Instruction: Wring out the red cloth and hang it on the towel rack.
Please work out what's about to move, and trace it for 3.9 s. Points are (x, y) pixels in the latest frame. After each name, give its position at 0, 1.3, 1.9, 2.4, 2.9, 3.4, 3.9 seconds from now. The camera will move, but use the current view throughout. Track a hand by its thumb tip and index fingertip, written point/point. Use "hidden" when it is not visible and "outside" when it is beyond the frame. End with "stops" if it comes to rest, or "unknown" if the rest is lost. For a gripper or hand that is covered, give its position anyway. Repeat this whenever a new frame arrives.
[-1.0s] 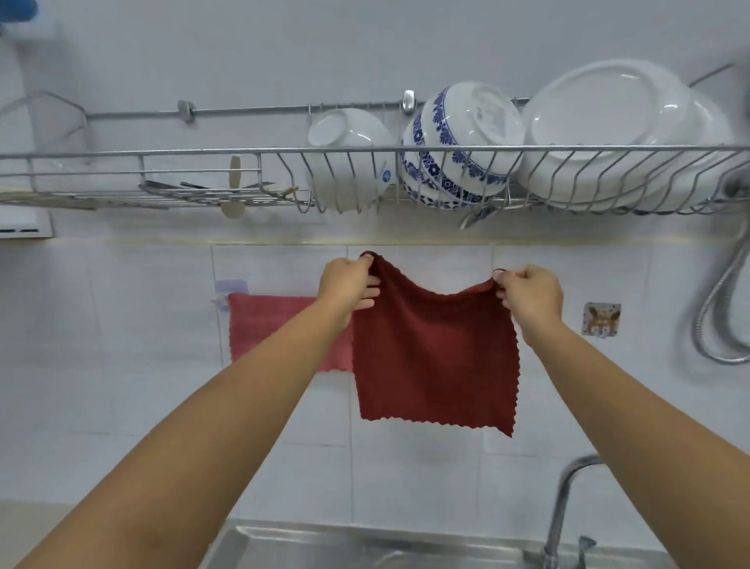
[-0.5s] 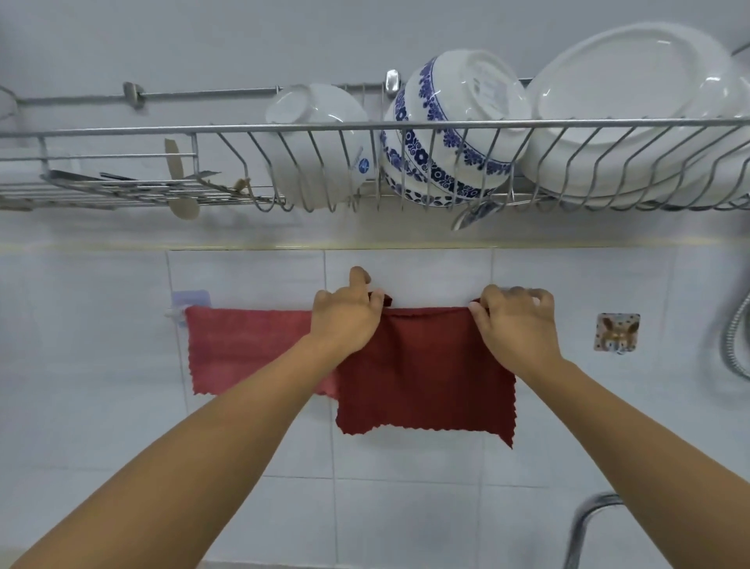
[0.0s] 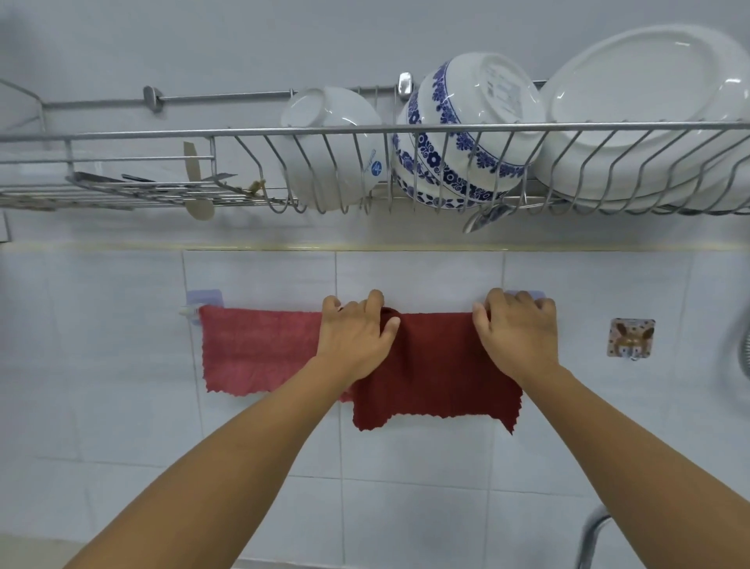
left hand: (394, 312)/(374, 305) (379, 315)/(376, 314) (390, 317)/(389, 307) (373, 333)/(374, 309) (324, 323)/(336, 308) (321, 340)/(331, 324) (354, 337)/(354, 310)
right hand: (483, 306)/(495, 317) (501, 307)/(508, 317) (535, 332)/(513, 316) (506, 326)/(511, 316) (473, 333)/(475, 312) (479, 330)/(484, 308) (500, 327)/(506, 308)

